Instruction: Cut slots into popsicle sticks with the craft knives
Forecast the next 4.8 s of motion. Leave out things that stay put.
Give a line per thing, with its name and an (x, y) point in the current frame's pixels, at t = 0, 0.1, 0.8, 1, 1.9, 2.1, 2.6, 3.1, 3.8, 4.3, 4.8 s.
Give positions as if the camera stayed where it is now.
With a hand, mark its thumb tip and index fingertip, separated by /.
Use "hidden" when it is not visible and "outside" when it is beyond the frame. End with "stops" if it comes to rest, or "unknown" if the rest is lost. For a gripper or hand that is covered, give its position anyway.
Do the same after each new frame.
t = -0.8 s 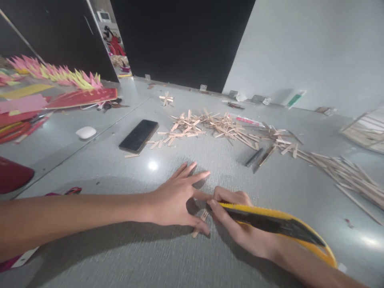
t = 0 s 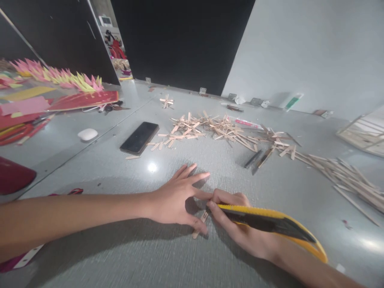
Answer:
left hand: (211, 245)/(219, 204) (211, 243)/(217, 208) (212, 242)/(215, 212) unknown

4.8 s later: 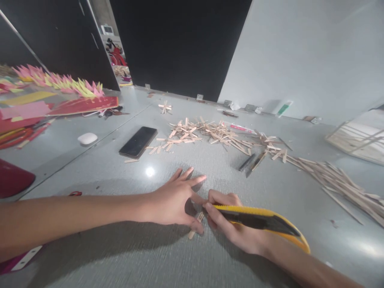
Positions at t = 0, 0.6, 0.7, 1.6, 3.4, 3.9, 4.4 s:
yellow utility knife: (259, 219) (258, 228) (258, 227) (257, 221) hidden hidden (230, 208)
popsicle stick with marked slot: (198, 221) (198, 221) (198, 221) (198, 221) (193, 173) (190, 172) (188, 171)
left hand: (208, 241)/(211, 213) (206, 239)/(211, 213) (206, 239)/(211, 214) (209, 241)/(211, 215) (187, 174)/(183, 186) (184, 175)/(181, 188) (182, 175)/(181, 187)

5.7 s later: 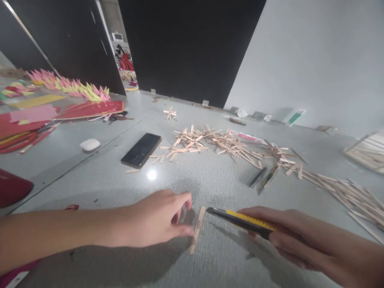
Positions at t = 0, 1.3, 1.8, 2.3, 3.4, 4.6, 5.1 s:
yellow utility knife: hidden (247, 230) (248, 237) (235, 238) (227, 224) (219, 233) hidden
popsicle stick with marked slot: (198, 228) (204, 234) (205, 234) (205, 233) hidden (205, 233) (205, 233)
left hand: (199, 235)/(193, 214) (212, 274)/(217, 215) stops

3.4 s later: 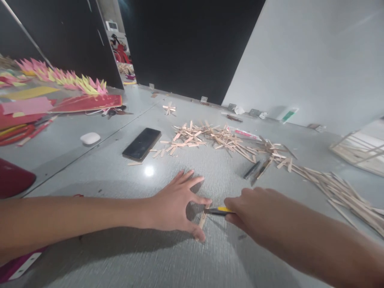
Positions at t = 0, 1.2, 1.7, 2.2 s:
yellow utility knife: (223, 210) (216, 218) hidden hidden
right hand: (241, 217)/(249, 229) (242, 240)/(230, 248) unknown

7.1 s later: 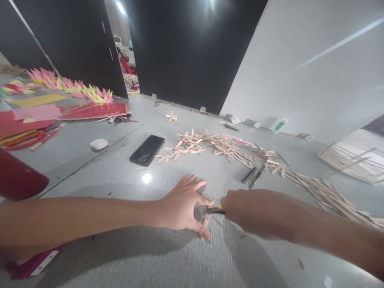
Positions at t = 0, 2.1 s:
left hand: (214, 254)/(216, 206) (209, 245)/(211, 206)

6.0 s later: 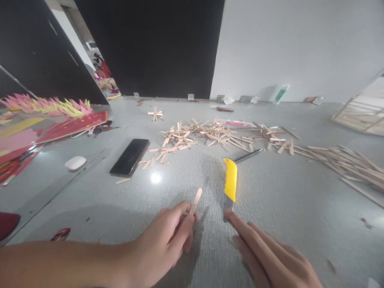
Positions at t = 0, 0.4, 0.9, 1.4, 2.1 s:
popsicle stick with marked slot: (194, 206) (196, 205) (199, 207) (200, 212) (195, 203)
slim metal craft knife: hidden (228, 229) (215, 220) (219, 227) (212, 220)
left hand: (195, 212)/(189, 240) (197, 212)/(189, 240) (197, 214)/(190, 243) (196, 223)/(190, 245) (194, 210)/(191, 238)
right hand: (245, 247)/(227, 217) (245, 247)/(221, 214) (249, 249)/(220, 222) (243, 256)/(221, 229) (248, 250)/(211, 219)

